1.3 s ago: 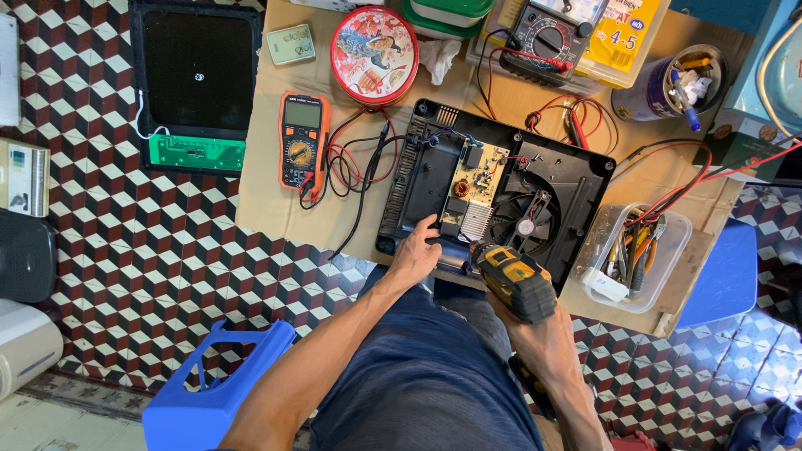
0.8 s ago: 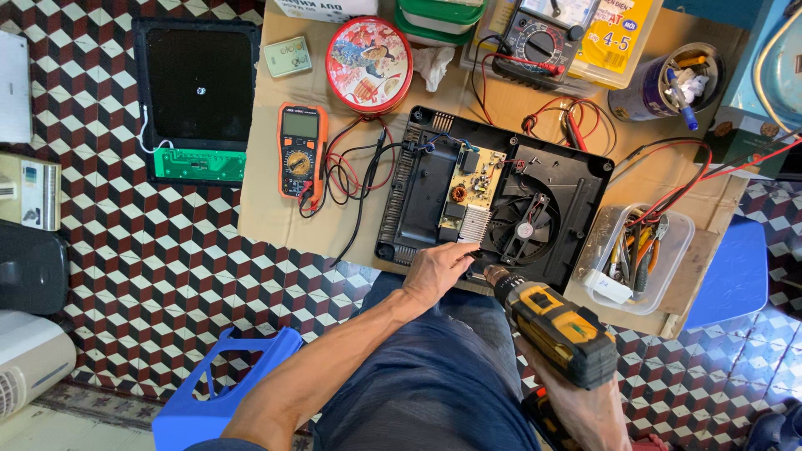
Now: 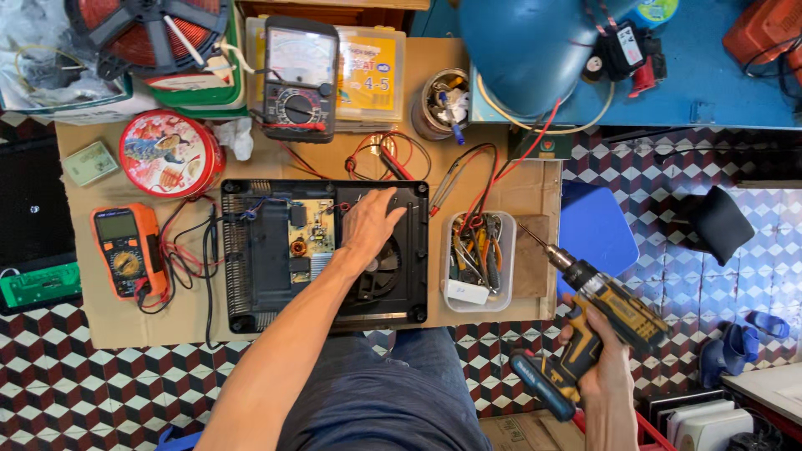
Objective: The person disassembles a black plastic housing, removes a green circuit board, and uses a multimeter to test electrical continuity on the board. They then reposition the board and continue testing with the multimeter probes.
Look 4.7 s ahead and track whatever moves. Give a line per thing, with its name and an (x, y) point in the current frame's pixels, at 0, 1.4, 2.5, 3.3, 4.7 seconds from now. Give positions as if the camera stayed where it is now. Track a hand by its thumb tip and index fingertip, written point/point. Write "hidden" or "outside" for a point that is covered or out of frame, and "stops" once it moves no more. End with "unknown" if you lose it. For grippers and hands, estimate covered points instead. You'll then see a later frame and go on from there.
yellow and black cordless drill: (601, 313) (676, 349) (609, 263) (554, 196) (522, 195)
brown wooden block: (531, 257) (534, 300) (518, 303) (445, 317) (366, 323)
left hand: (402, 211)/(392, 189) (560, 294)/(573, 244) (590, 330)/(536, 253) (505, 324)/(441, 272) (325, 343)/(321, 321)
right hand: (589, 310)/(587, 296) (669, 346)/(654, 334) (617, 253)/(596, 251) (557, 250)/(559, 251) (370, 366)/(365, 331)

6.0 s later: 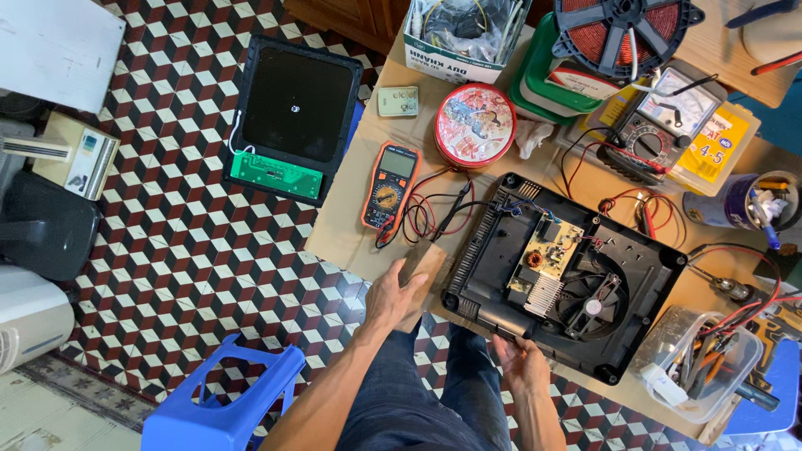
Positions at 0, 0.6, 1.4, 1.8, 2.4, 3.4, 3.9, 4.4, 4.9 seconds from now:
brown wooden block: (417, 282) (436, 255) (440, 263) (430, 292) (451, 246) (437, 244) stops
black plastic housing with fan: (564, 277) (579, 278) (579, 278) (579, 278) (579, 278) (575, 290) (572, 280) stops
left hand: (425, 276)/(403, 259) (440, 242)/(427, 220) (443, 242)/(420, 235) (428, 263)/(421, 254) (448, 308)/(443, 250) (481, 296)/(479, 268) (526, 325)/(511, 292) (547, 308)/(520, 276) (578, 309)/(537, 265)
right hand: (520, 336)/(513, 333) (444, 304)/(448, 295) (405, 327)/(416, 288) (410, 345)/(421, 324) (458, 354)/(469, 334) (594, 384)/(598, 363) (610, 373)/(610, 351) (641, 348)/(649, 333) (633, 335)/(642, 320)

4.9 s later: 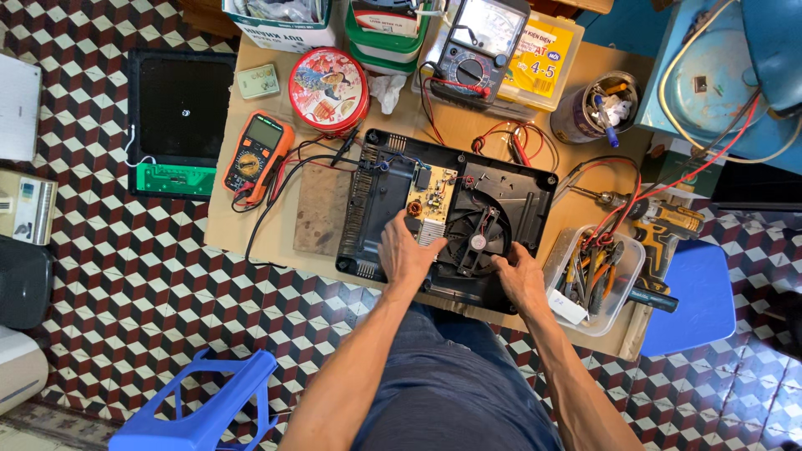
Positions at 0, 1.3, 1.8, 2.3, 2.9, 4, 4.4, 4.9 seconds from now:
green and yellow circuit board with heatsink: (429, 203) (431, 200) (431, 199) (433, 200) (387, 206) (427, 210) stops
black power cord: (288, 173) (288, 173) (288, 173) (288, 173) (288, 173) (330, 151) (338, 155) (337, 157)
left hand: (444, 243)/(402, 210) (445, 237)/(407, 199) (445, 235)/(409, 198) (442, 238)/(404, 198) (377, 222)/(382, 205) (358, 163)/(356, 158) (368, 165)/(355, 174) (368, 162)/(355, 182)
right hand: (496, 257)/(511, 244) (446, 196)/(446, 187) (451, 196)/(451, 184) (506, 185)/(523, 160) (476, 266)/(482, 243) (431, 203)/(427, 200) stops

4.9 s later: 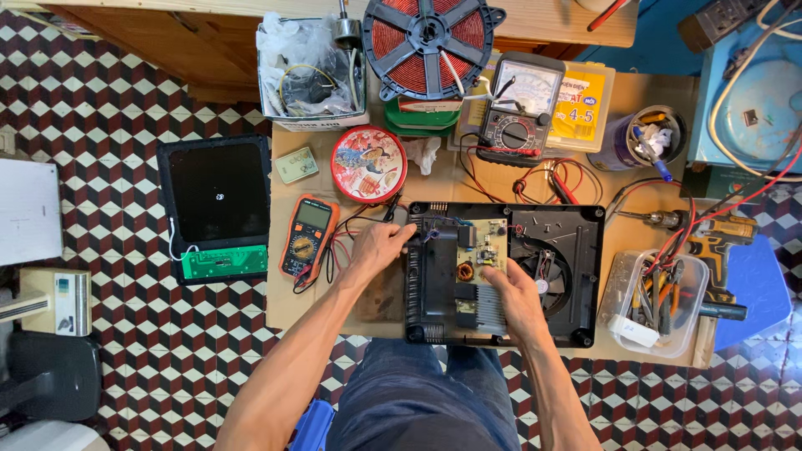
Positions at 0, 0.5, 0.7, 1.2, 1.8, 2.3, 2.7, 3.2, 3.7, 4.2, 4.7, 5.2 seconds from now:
green and yellow circuit board with heatsink: (481, 273) (753, 398) outside (714, 368) (614, 285) (600, 305) (592, 294) (598, 290) stops
black power cord: (382, 228) (670, 284) outside (588, 276) (534, 365) hidden hidden hidden hidden hidden hidden hidden
left hand: (414, 229)/(402, 247) (681, 303)/(668, 279) outside (587, 279)/(599, 265) (640, 301)/(621, 281) (578, 261)/(603, 267) (581, 253)/(599, 260) (604, 259)/(602, 259) (606, 260)/(601, 259) (608, 263)/(603, 260) (585, 256)/(591, 266) (579, 262)/(586, 268)
right hand: (489, 272)/(483, 260) (770, 420)/(767, 381) outside (736, 377)/(715, 350) (615, 335)/(627, 307) (651, 324)/(642, 301) (631, 323)/(624, 297) (632, 324)/(633, 295) stops

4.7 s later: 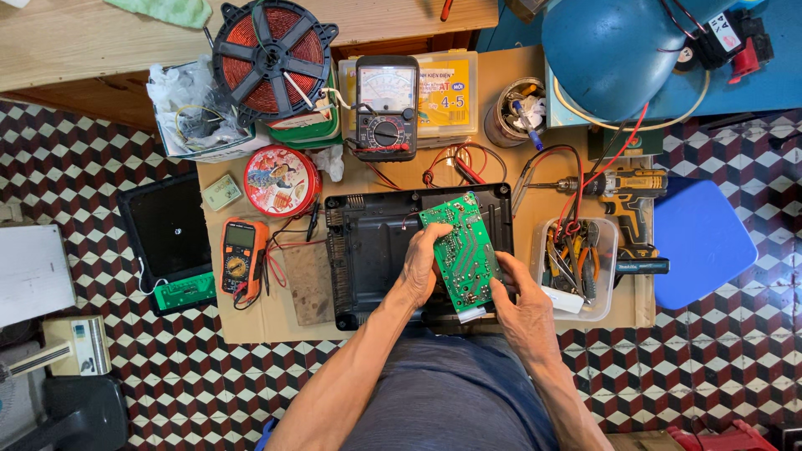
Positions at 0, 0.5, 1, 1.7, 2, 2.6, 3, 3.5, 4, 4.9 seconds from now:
green and yellow circuit board with heatsink: (461, 254) (469, 255) (466, 255) (464, 253) (466, 253) (477, 236) (533, 217) (549, 216) (561, 178) (558, 180)
left hand: (445, 226)/(456, 234) (446, 233)/(456, 237) (444, 234)/(462, 232) (443, 230)/(463, 228) (443, 230)/(464, 228) (460, 213)/(474, 216) (479, 206)/(481, 214) (515, 171)/(523, 162) (570, 131)/(568, 122) (557, 108)/(562, 110)
right hand: (493, 282)/(499, 254) (497, 281)/(504, 253) (497, 280)/(503, 251) (497, 278)/(503, 249) (497, 277)/(503, 250) (468, 281)/(495, 236) (576, 225)/(523, 215) (595, 221)/(530, 218) (602, 198)/(562, 185) (596, 205)/(565, 197)

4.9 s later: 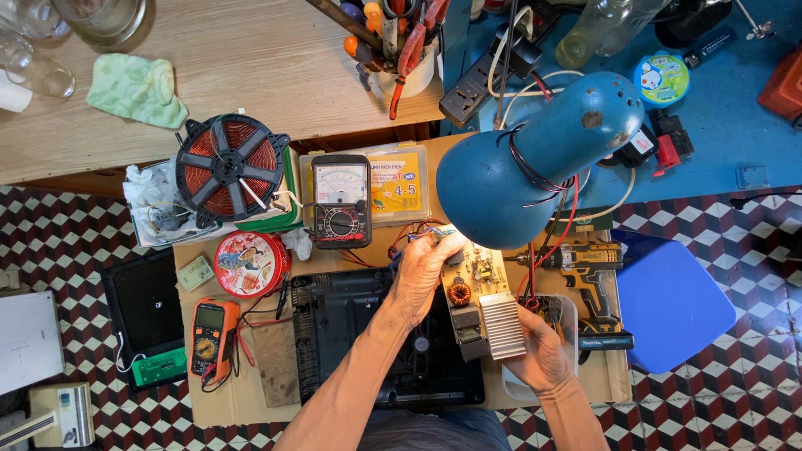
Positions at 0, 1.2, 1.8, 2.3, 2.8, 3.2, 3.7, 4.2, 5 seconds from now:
green and yellow circuit board with heatsink: (479, 292) (472, 296) (471, 298) (469, 301) (349, 344) (402, 354) (424, 357) (419, 386) (419, 386)
left hand: (459, 237)/(469, 233) (452, 239)/(461, 238) (452, 240)/(462, 239) (451, 242)/(461, 241) (330, 298)/(339, 291) (397, 313)/(401, 310) (417, 322)/(394, 306) (338, 370)/(345, 359) (519, 306)/(526, 324)
right hand: (523, 310)/(497, 298) (513, 318)/(485, 298) (511, 319)/(482, 302) (509, 319)/(478, 300) (514, 321)/(508, 311) (490, 374)/(489, 361) (512, 434)/(512, 418) (560, 336)/(558, 328) (562, 333)/(567, 330)

